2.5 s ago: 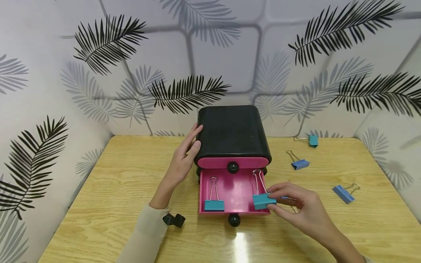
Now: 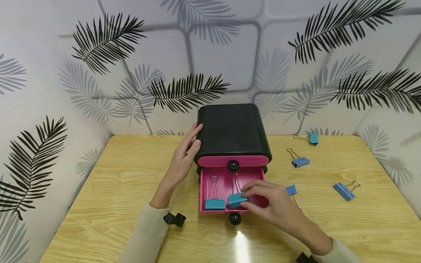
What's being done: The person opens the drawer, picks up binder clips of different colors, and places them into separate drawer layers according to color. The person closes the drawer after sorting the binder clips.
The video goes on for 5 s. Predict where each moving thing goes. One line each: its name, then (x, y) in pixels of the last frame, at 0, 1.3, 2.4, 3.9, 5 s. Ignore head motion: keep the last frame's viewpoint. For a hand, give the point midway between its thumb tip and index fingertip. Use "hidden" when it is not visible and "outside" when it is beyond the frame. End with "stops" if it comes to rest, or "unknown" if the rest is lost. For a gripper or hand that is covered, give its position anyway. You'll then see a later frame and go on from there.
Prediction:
right hand: (240, 197) (236, 199) (237, 197) (268, 169) (291, 156)

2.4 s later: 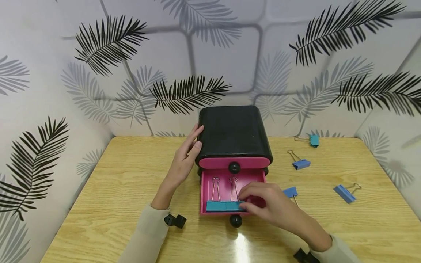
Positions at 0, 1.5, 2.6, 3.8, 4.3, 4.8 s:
right hand: (238, 199) (269, 170) (292, 158) (295, 150) (300, 146) (305, 140)

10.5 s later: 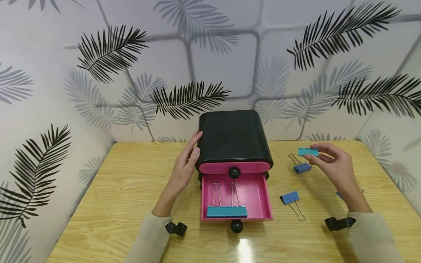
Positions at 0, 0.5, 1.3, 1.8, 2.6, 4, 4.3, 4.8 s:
teal binder clip: (308, 152) (311, 157) (309, 156) (304, 158) (301, 160) (290, 169) (291, 173) (288, 183)
right hand: (302, 150) (304, 155) (303, 155) (300, 157) (298, 158) (289, 166) (289, 171) (288, 179)

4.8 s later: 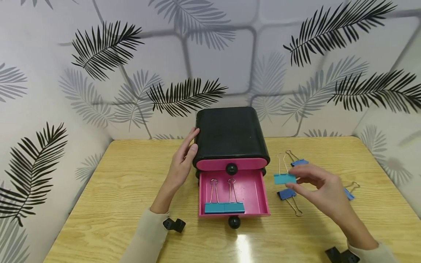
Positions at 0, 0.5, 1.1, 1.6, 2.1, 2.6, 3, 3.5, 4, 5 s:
teal binder clip: (285, 179) (280, 187) (273, 193) (267, 196) (262, 200) (258, 201) (254, 204) (253, 204) (254, 208) (254, 208)
right hand: (285, 176) (280, 182) (274, 189) (268, 192) (261, 194) (257, 196) (254, 198) (253, 199) (254, 199) (253, 209)

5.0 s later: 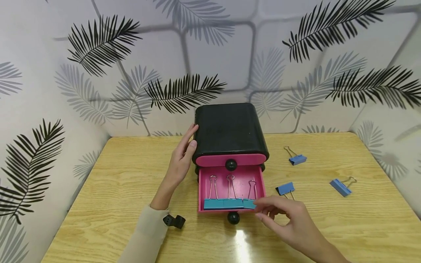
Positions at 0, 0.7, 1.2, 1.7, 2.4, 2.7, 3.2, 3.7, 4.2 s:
teal binder clip: (233, 204) (233, 204) (233, 204) (234, 199) (233, 189) (232, 184) (231, 179) (231, 173) hidden
teal binder clip: (252, 204) (252, 204) (252, 204) (254, 199) (253, 188) (251, 183) (250, 178) (249, 172) hidden
pink drawer with black knob: (232, 191) (232, 191) (233, 191) (233, 188) (233, 183) (232, 181) (231, 179) (231, 177) (230, 175)
right hand: (253, 204) (236, 217) (231, 215) (232, 210) (231, 198) (231, 193) (230, 187) (230, 182) (231, 177)

